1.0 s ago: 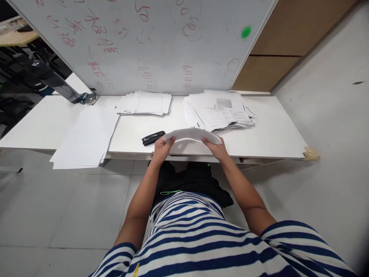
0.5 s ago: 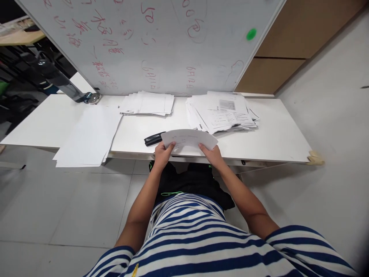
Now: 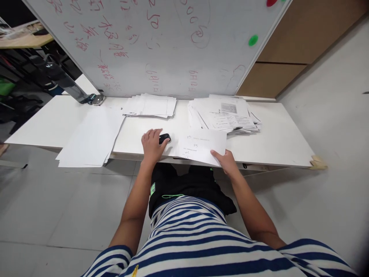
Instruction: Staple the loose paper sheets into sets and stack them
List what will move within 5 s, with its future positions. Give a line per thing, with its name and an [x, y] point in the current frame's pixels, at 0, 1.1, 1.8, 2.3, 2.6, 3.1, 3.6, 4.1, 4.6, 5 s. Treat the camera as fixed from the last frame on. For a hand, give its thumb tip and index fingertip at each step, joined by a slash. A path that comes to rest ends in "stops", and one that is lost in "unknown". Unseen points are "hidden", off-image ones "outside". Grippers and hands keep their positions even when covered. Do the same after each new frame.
paper set with sparse writing: [199, 145] [186, 143] [186, 144] [188, 144] [203, 132] [199, 139] [180, 117] [152, 105] stops
left hand: [168, 139]/[163, 133] [163, 129]/[161, 129] [173, 126]/[168, 123] [148, 131]/[155, 133] [158, 135]/[159, 138] [158, 135]/[158, 139] [158, 134]/[156, 142] stops
right hand: [210, 150]/[212, 149] [196, 144]/[197, 143] [199, 144]/[198, 140] [201, 142]/[200, 141] [219, 133]/[218, 131] [215, 138]/[213, 137] [192, 117]/[192, 118] [166, 114]/[170, 98] [215, 112]/[223, 108] [218, 109]/[222, 110]

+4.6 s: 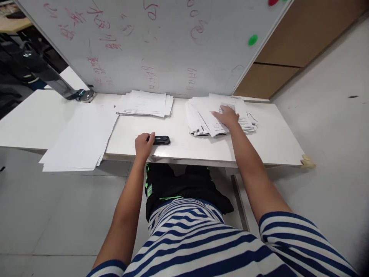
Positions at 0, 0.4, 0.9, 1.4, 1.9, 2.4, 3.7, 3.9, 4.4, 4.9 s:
paper set with blank back: [225, 108] [227, 107] [228, 106] [227, 106] [214, 99] [187, 129] [188, 134] [182, 135] [178, 131] [189, 140]
left hand: [153, 133]/[152, 141] [153, 133]/[151, 141] [152, 133]/[151, 140] [152, 133]/[151, 141] [148, 131]/[148, 137] [169, 137]/[167, 137] [181, 141]/[180, 144] [177, 140]/[177, 142] [176, 137]/[175, 136] [162, 140]/[153, 130]
right hand: [213, 112]/[220, 108] [216, 109]/[220, 110] [221, 113]/[223, 112] [223, 112]/[223, 112] [222, 105]/[222, 109] [210, 127]/[208, 134] [193, 139]/[193, 134] [192, 142]/[195, 133] [197, 145]/[194, 142] [205, 143]/[203, 141]

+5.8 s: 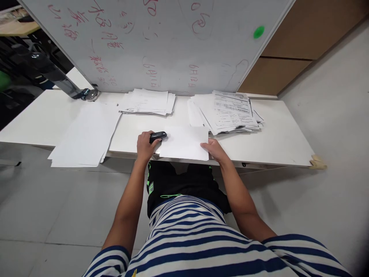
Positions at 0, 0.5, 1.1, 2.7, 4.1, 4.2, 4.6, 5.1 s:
paper set with blank back: [184, 143] [185, 142] [186, 140] [190, 140] [176, 115] [168, 112] [147, 103] [148, 100]
left hand: [160, 139]/[156, 134] [153, 120]/[152, 121] [170, 122]/[164, 119] unknown
right hand: [200, 144]/[199, 143] [201, 140]/[199, 137] [202, 140]/[200, 138] [203, 139]/[200, 138] [201, 124]/[198, 124] unknown

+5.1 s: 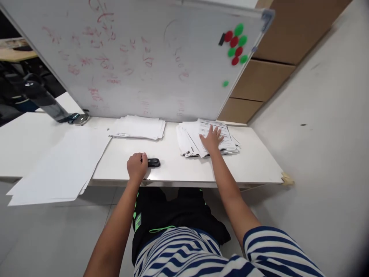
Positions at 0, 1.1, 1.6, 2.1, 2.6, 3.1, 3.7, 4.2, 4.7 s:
paper set with printed text: [214, 133] [207, 128] [198, 124] [185, 155] [186, 152] [175, 148] [179, 154] [169, 148] [185, 156]
left hand: [144, 154]/[145, 158] [144, 154]/[145, 157] [146, 154]/[145, 152] [170, 154]/[160, 145] [175, 160]/[163, 149] [169, 158]/[163, 153] [173, 162]/[174, 159] [171, 161]/[169, 156] [176, 165]/[175, 161]
right hand: [201, 134]/[210, 126] [212, 134]/[211, 134] [212, 130]/[209, 135] [202, 148]/[199, 148] [195, 154]/[198, 146] [187, 159]/[186, 154] [180, 164]/[184, 158] [187, 167]/[202, 157] [199, 171]/[197, 165]

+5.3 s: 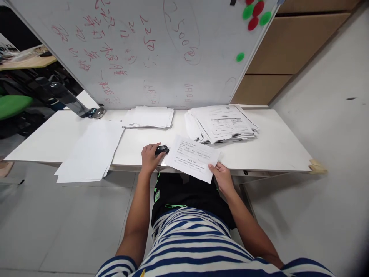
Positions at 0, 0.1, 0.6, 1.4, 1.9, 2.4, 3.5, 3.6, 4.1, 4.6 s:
paper set with printed text: [192, 158] [192, 160] [187, 162] [182, 160] [181, 155] [182, 153] [181, 152] [182, 154] [187, 153] [207, 149]
left hand: [163, 152]/[161, 143] [163, 152]/[161, 144] [163, 153]/[162, 145] [163, 155]/[162, 146] [164, 134]/[163, 133] [169, 135]/[164, 135] [164, 133]/[165, 135] [152, 131]/[158, 132] [153, 143]/[157, 146] [156, 145]/[158, 147]
right hand: [209, 164]/[208, 160] [208, 165]/[206, 161] [204, 164]/[201, 161] [199, 160]/[197, 158] [197, 151]/[196, 148] [198, 154]/[197, 146] [197, 153]/[195, 146] [197, 152]/[194, 146] [205, 148]/[203, 146] [228, 147]/[226, 145]

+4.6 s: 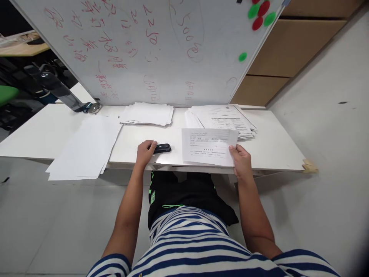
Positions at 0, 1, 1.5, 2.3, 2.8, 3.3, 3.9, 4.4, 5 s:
paper set with printed text: [209, 147] [151, 115] [146, 115] [152, 115] stops
paper set with printed table: [228, 121] [228, 121] [228, 121] [228, 123] [228, 122] [189, 142] [192, 147] [194, 141] [186, 145]
left hand: [155, 143]/[157, 145] [165, 149]/[159, 148] [165, 148]/[158, 147] [163, 146]/[157, 145] [162, 146]/[156, 144] [163, 154]/[165, 147] [170, 153]/[167, 155] [170, 152]/[169, 152] [173, 153]/[169, 146]
right hand: [228, 146]/[226, 144] [167, 110]/[168, 110] [161, 117]/[169, 104] [213, 127]/[217, 124] [224, 125]/[226, 115] [208, 140]/[205, 131] [219, 142]/[207, 140] [209, 145]/[207, 145] [201, 151]/[201, 147]

